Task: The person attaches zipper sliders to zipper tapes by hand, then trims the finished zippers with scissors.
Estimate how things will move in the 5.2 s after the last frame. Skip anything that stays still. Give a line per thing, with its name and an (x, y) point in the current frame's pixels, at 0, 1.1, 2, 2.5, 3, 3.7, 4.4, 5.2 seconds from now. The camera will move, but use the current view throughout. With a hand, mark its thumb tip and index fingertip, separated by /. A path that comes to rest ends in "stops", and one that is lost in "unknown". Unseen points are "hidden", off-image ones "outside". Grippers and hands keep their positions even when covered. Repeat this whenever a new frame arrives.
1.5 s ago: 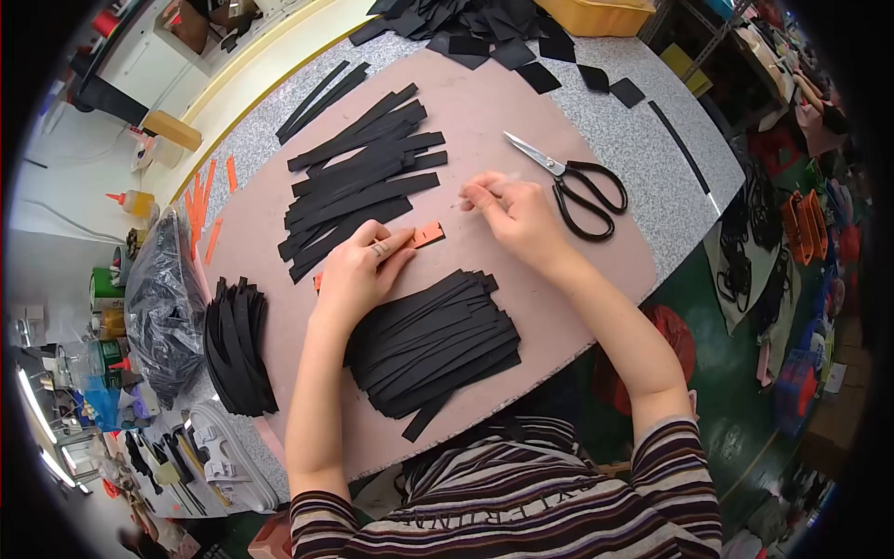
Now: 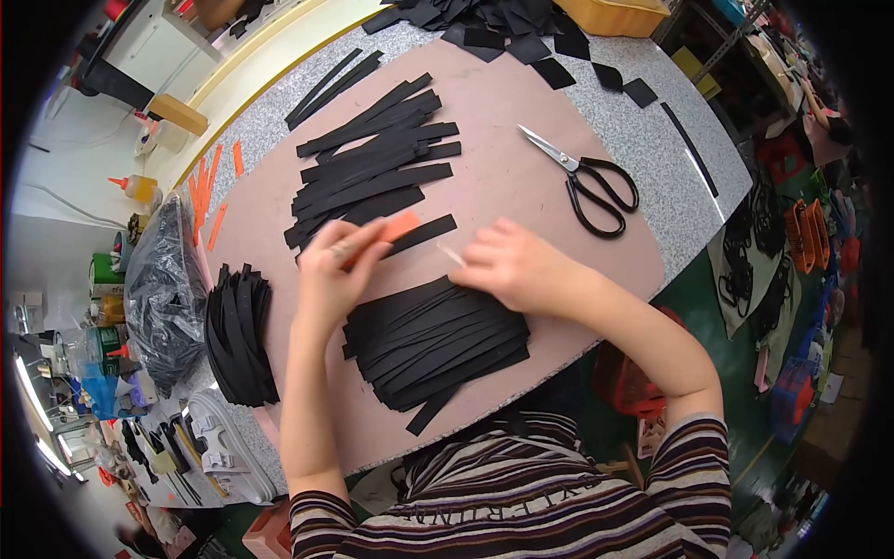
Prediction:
orange template strip: (391, 229) (350, 210) (275, 243) (410, 242) (419, 241) (317, 233) (415, 239) (344, 223)
thin silver marking pen: (453, 257) (376, 225) (362, 167) (475, 176) (433, 214) (394, 221) (456, 215) (398, 214)
black fabric strip: (419, 235) (364, 259) hidden hidden hidden hidden hidden hidden
black fabric strip: hidden hidden hidden (434, 229) (434, 229) (364, 281) hidden hidden
black fabric strip: hidden hidden hidden hidden hidden hidden (318, 321) (376, 271)
left hand: (380, 244)/(381, 218) (344, 229)/(338, 205) (272, 264)/(262, 245) (403, 256)/(399, 236) (415, 253)/(413, 233) (314, 250)/(302, 229) (409, 256)/(404, 238) (342, 242)/(333, 223)
right hand: (483, 277)/(455, 270) (398, 255)/(389, 248) (376, 193)/(374, 193) (443, 173)/(429, 158) (421, 222)/(430, 223) (411, 254)/(413, 245) (442, 210)/(439, 208) (413, 253)/(413, 241)

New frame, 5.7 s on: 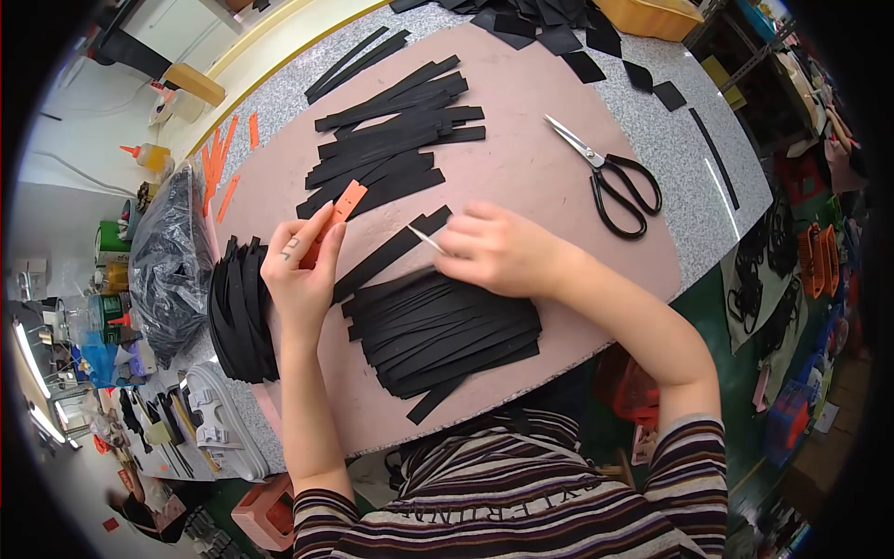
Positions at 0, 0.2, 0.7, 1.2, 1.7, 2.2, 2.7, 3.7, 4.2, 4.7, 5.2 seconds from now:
orange template strip: (344, 205) (419, 225) (428, 226) (364, 202) (407, 231) (406, 235) (312, 217) (443, 218) (445, 219) (354, 179) (431, 213)
thin silver marking pen: (427, 240) (461, 204) (441, 198) (403, 208) (470, 206) (409, 199) (358, 242) (504, 168) (466, 193) (397, 219) (513, 178)
black fabric strip: hidden hidden hidden hidden hidden hidden (341, 279) (432, 202) (432, 202) (367, 254) (449, 203)
left hand: (339, 225)/(331, 202) (404, 240)/(400, 219) (422, 240)/(421, 223) (357, 222)/(350, 200) (395, 247)/(393, 229) (400, 248)/(400, 228) (308, 241)/(297, 219) (432, 231)/(432, 210) (435, 232)/(438, 213) (347, 201)/(338, 177) (420, 229)/(417, 210)
right hand: (459, 269)/(451, 262) (473, 228)/(459, 212) (429, 207)/(437, 207) (427, 242)/(425, 232) (454, 215)/(443, 198) (396, 216)/(414, 217) (391, 264)/(388, 258) (492, 153)/(483, 156) (446, 205)/(455, 207) (425, 246)/(408, 237) (490, 177)/(476, 156)

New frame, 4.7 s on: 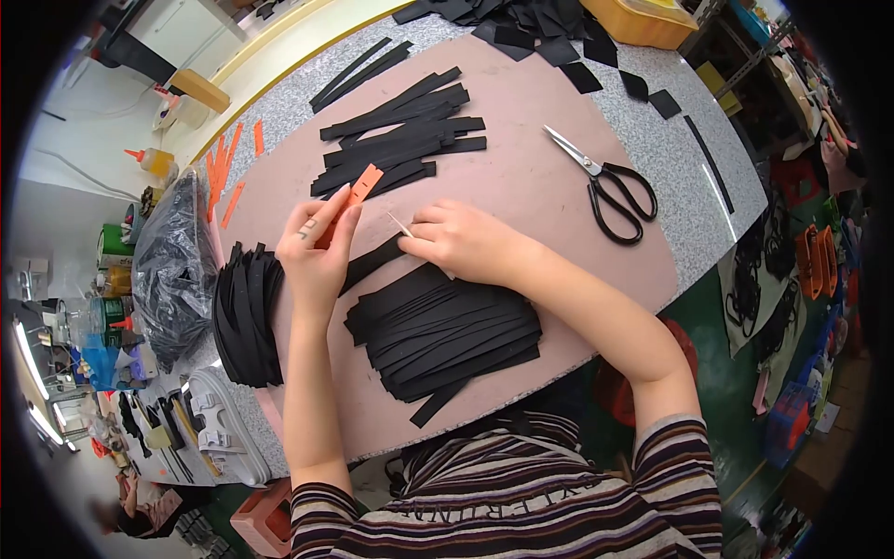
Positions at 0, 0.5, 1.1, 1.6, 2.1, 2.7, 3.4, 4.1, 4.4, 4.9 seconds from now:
orange template strip: (360, 187) (434, 221) (429, 225) (361, 207) (427, 260) (428, 236) (463, 253) (450, 234) (438, 218) (431, 227)
thin silver marking pen: (401, 226) (514, 187) (433, 200) (408, 202) (410, 194) (507, 209) (541, 235) (494, 223) (465, 198) (439, 195)
black fabric strip: (372, 260) (452, 211) (412, 236) (383, 255) hidden hidden hidden hidden hidden hidden
black fabric strip: hidden hidden hidden hidden (410, 233) (436, 218) (436, 218) (436, 218) hidden hidden
left hand: (353, 209)/(345, 185) (424, 236)/(421, 218) (428, 235)/(426, 218) (354, 225)/(346, 204) (413, 275)/(416, 242) (412, 257)/(409, 231) (445, 267)/(451, 248) (438, 249)/(438, 228) (425, 234)/(425, 214) (421, 242)/(418, 225)
right hand: (429, 252)/(412, 244) (491, 186)/(478, 165) (422, 202)/(431, 205) (422, 238)/(424, 233) (420, 229)/(419, 222) (487, 219)/(468, 202) (526, 228)/(514, 216) (477, 206)/(476, 213) (455, 190)/(456, 196) (430, 204)/(436, 205)

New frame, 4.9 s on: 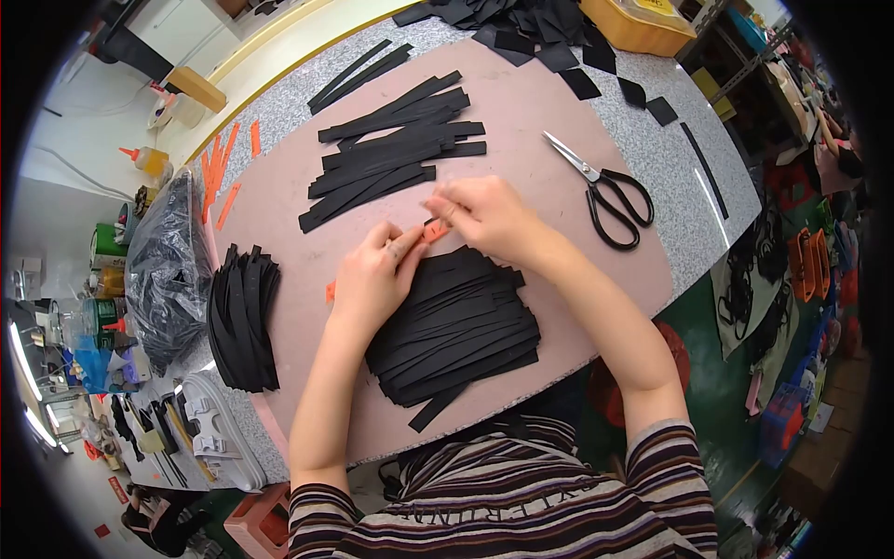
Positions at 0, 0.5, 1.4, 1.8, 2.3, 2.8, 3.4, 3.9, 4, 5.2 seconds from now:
orange template strip: (432, 232) (304, 282) (271, 245) (424, 204) (430, 202) (362, 183) (447, 249) stops
thin silver marking pen: (440, 200) (405, 276) (382, 234) (497, 165) (438, 166) (398, 198) (532, 204) (465, 227) (449, 226) (488, 221)
black fabric strip: hidden hidden (379, 264) (440, 190) (410, 226) (379, 263) hidden hidden hidden hidden
black fabric strip: hidden hidden (359, 286) (434, 251) (434, 251) (434, 251) (434, 251) hidden hidden hidden
left hand: (421, 247)/(418, 230) (293, 299)/(289, 274) (263, 265)/(255, 246) (419, 220)/(414, 199) (429, 215)/(424, 200) (356, 200)/(351, 183) (436, 263)/(436, 242) stops
right hand: (431, 209)/(437, 209) (433, 297)/(435, 292) (404, 265)/(404, 252) (482, 160)/(473, 159) (426, 177)/(433, 178) (421, 228)/(420, 220) (518, 204)/(505, 189) (448, 230)/(461, 234) (438, 231)/(453, 237) (476, 221)/(472, 218)

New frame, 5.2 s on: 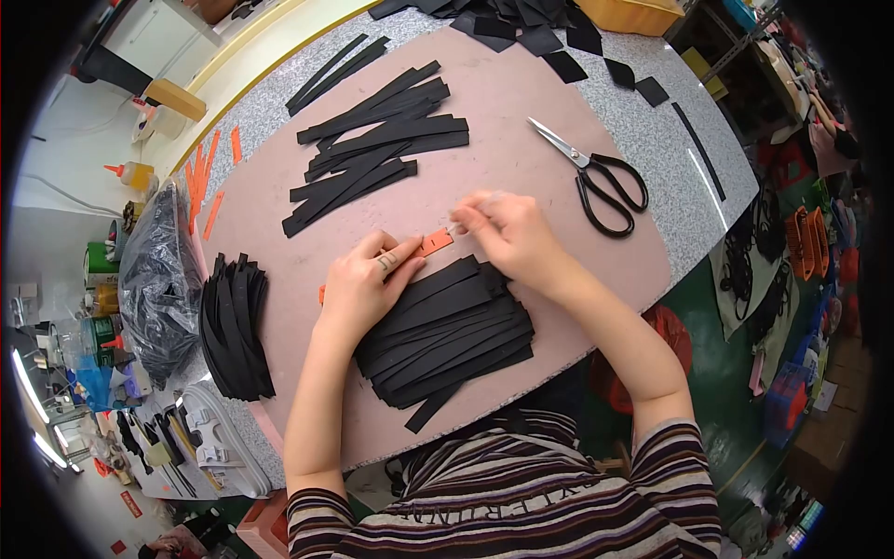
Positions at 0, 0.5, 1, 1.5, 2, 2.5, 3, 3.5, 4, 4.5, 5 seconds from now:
orange template strip: (430, 245) (420, 251) (320, 241) (316, 248) (316, 248) (316, 248) (316, 248) (316, 248) (316, 248) (316, 248) (326, 238)
thin silver marking pen: (472, 215) (425, 232) (419, 198) (424, 327) (445, 345) (453, 352) (386, 358) (310, 362) (204, 318) (302, 297) (349, 167)
stack of black fabric strips: (446, 333) (446, 333) (446, 333) (429, 342) (441, 357) (446, 376) (436, 377) (328, 376) (208, 334) (218, 309) (220, 323)
left hand: (416, 260)/(417, 239) (412, 262)/(416, 243) (375, 278)/(360, 266) (422, 343)/(386, 301) (441, 398)/(401, 338) (454, 425)/(415, 377) (452, 433)/(409, 380) (356, 432)/(297, 364) (226, 360)/(176, 333) (227, 328)/(168, 297) (314, 277)/(293, 259)
right hand: (459, 216)/(455, 213) (418, 234)/(429, 238) (422, 247)/(419, 231) (482, 389)/(465, 357) (466, 386)/(467, 365) (464, 377)/(474, 375) (452, 377)/(470, 378) (326, 371)/(331, 377) (254, 367)/(206, 335) (334, 360)/(295, 316) (366, 224)/(348, 200)

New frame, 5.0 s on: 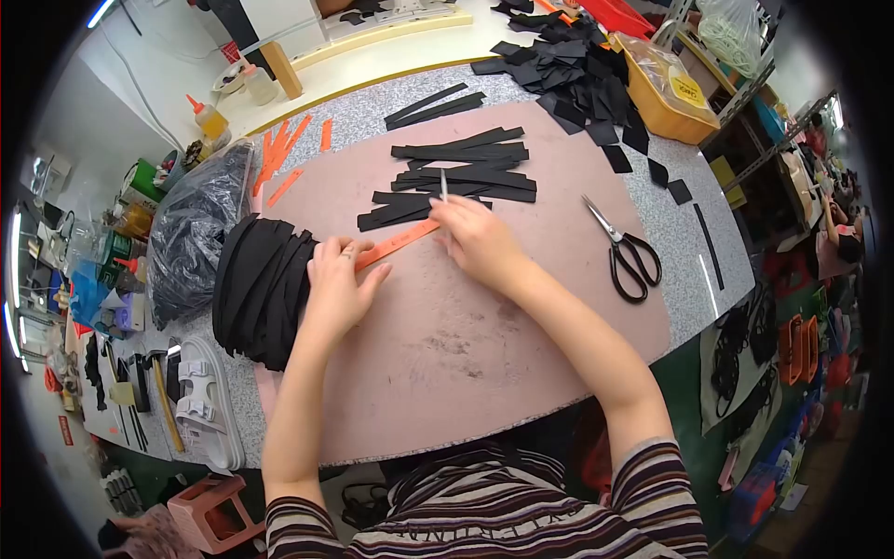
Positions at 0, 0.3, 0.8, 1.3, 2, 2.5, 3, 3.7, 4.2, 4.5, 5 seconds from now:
orange template strip: (395, 243) (369, 256) (396, 259) (502, 287) (496, 281) (438, 268) (488, 306) (426, 260) (491, 311) (497, 310) (486, 309)
thin silver marking pen: (444, 189) (420, 182) (513, 269) (580, 259) (537, 262) (520, 354) (527, 284) (488, 291) (573, 325) (548, 296) (523, 291)
black fabric strip: hidden hidden (463, 314) (505, 302) (505, 302) (470, 366) (487, 361) stops
black fabric strip: hidden hidden (459, 303) hidden hidden (479, 307) (479, 307) (456, 314) (485, 358) stops
black fabric strip: hidden hidden (504, 275) (519, 266) stops
left hand: (381, 270)/(366, 249) (364, 287)/(359, 274) (392, 278)/(393, 247) (491, 300)/(498, 280) (482, 288)/(488, 272) (432, 283)/(435, 264) (481, 315)/(489, 295) (429, 275)/(430, 253) (482, 318)/(491, 298) (486, 318)/(496, 299) (481, 306)/(489, 288)
right hand: (441, 239)/(435, 214) (438, 218)/(435, 213) (517, 297)/(507, 273) (568, 253)/(562, 262) (529, 273)/(532, 272) (538, 366)/(522, 353) (511, 286)/(519, 291) (503, 314)/(492, 302) (555, 328)/(551, 302) (533, 292)/(532, 296) (506, 303)/(509, 302)

